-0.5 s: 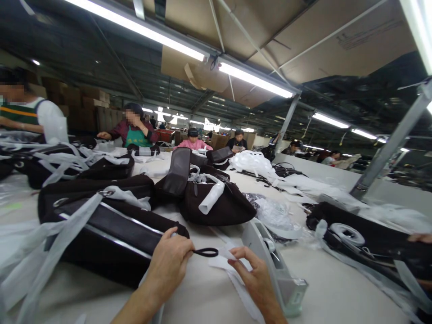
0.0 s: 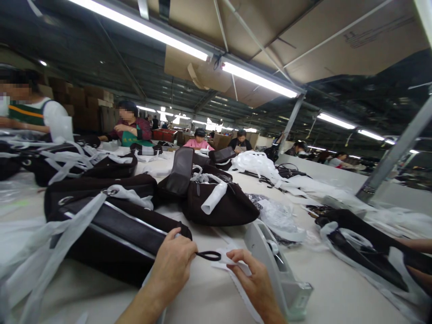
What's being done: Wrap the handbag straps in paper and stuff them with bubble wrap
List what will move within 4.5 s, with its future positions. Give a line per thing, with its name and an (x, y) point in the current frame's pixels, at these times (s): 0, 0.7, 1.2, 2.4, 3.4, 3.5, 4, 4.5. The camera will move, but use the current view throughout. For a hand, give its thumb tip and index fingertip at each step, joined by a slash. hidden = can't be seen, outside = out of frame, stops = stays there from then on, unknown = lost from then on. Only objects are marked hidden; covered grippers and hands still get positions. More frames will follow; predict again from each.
black handbag with silver stripes: (120, 238) (120, 241) (117, 253) (111, 260) (114, 256) (120, 264) (124, 272) (135, 268)
white paper sleeve: (233, 265) (219, 262) (207, 263) (192, 262) (228, 265) (238, 264) outside outside
left hand: (190, 250)/(196, 259) (189, 255)/(195, 263) (189, 293)/(201, 272) (185, 279)/(189, 263) (183, 275)/(188, 285) (194, 290)/(200, 301) outside (206, 308)/(212, 319)
right hand: (230, 263)/(232, 266) (213, 268)/(210, 260) (206, 266)/(199, 272) (200, 270)/(186, 254) (204, 291)/(205, 276) (202, 290)/(203, 278) outside/(221, 322) (228, 309)/(226, 302)

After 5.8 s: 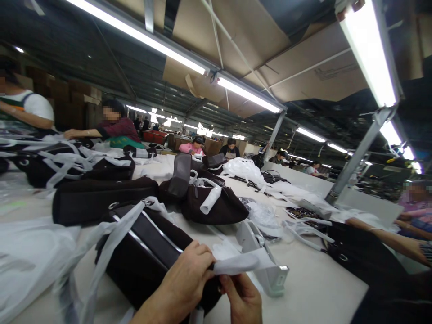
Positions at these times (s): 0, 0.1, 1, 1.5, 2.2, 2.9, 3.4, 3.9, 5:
black handbag with silver stripes: (151, 252) (151, 252) (146, 252) (141, 255) (141, 256) (139, 252) (139, 249) (137, 248) (135, 245)
white paper sleeve: (242, 263) (244, 265) (238, 256) (213, 253) (219, 261) (212, 260) (211, 255) hidden (225, 254)
left hand: (210, 271)/(215, 276) (210, 272)/(216, 275) (208, 268)/(214, 273) (203, 267)/(207, 273) (208, 268)/(209, 271) (209, 264)/(211, 272) (210, 266)/(213, 261) (208, 263)/(212, 269) (209, 259)/(211, 268)

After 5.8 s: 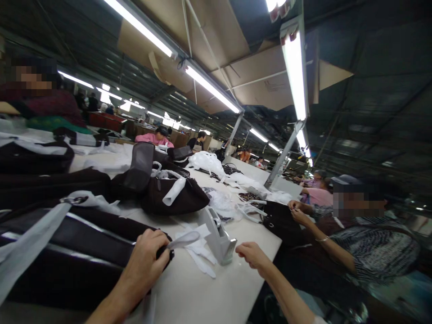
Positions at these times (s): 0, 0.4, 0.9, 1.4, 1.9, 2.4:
white paper sleeve: (185, 239) (187, 242) (186, 231) (184, 226) (186, 229) (188, 234)
piece of clear tape: (235, 250) (227, 270) (170, 251) stops
right hand: (234, 244)/(237, 249) (222, 267)/(231, 279) (170, 250)/(173, 264) (169, 245)/(172, 258) (171, 248)/(180, 249) (176, 249)/(180, 260)

